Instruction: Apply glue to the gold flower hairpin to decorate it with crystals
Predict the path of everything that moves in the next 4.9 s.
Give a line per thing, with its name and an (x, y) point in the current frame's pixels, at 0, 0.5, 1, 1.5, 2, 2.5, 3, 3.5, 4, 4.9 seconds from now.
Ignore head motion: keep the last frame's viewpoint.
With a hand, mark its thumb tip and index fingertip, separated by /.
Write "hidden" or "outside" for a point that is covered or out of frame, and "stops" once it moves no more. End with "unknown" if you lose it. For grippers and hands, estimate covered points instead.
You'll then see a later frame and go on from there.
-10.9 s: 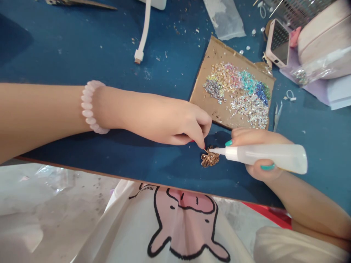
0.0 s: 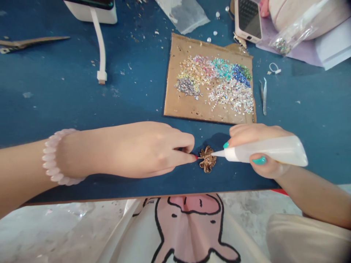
translucent white glue bottle: (264, 151) (266, 151) (267, 153) (265, 154) (268, 155) (268, 157) (270, 159) (270, 160) (270, 163) (267, 163)
right hand: (245, 155)/(227, 153) (246, 155)/(230, 155) (248, 157)/(230, 156) (245, 157)/(226, 155) (250, 156)/(230, 156) (245, 156)/(234, 158) (240, 159)/(234, 161) (241, 159)/(237, 163) (250, 168)/(235, 165) (249, 167)/(235, 167)

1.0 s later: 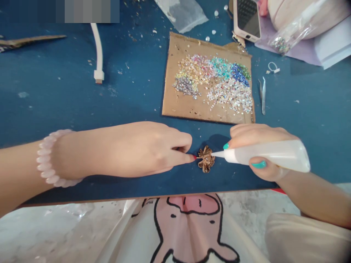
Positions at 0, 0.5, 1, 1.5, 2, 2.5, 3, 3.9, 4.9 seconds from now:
translucent white glue bottle: (265, 153) (263, 154) (266, 155) (267, 157) (269, 159) (268, 160) (269, 164) (266, 164) (266, 167)
right hand: (246, 157)/(228, 156) (243, 157)/(225, 155) (248, 156)/(228, 156) (243, 156)/(233, 158) (239, 159)/(233, 161) (239, 159)/(235, 163) (248, 168)/(234, 165) (247, 168)/(234, 167) (248, 170)/(235, 168)

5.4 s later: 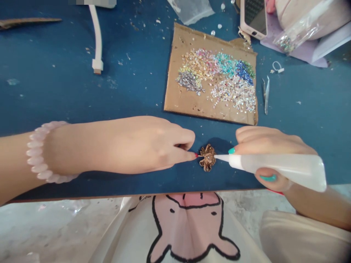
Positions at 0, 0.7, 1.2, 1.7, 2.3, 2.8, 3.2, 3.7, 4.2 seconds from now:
translucent white glue bottle: (271, 172) (268, 180) (266, 178) (268, 177) (271, 172) (274, 179) (271, 176) (274, 173) hidden
left hand: (189, 157)/(174, 159) (186, 157)/(177, 160) (185, 156)/(176, 158) (187, 157)/(176, 159) (184, 157)/(177, 158) (190, 158)/(174, 157) (188, 158)/(175, 157) (185, 157)/(175, 155) (181, 155)/(174, 157)

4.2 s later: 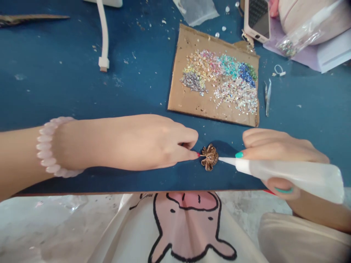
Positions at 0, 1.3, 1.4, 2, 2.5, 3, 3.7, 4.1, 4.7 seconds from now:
translucent white glue bottle: hidden (306, 179) (295, 172) (261, 176) (258, 179) (257, 179) (259, 179) (260, 178) (262, 178)
left hand: (183, 154)/(176, 156) (184, 157)/(177, 156) (185, 156)/(177, 156) (189, 158)/(179, 154) stops

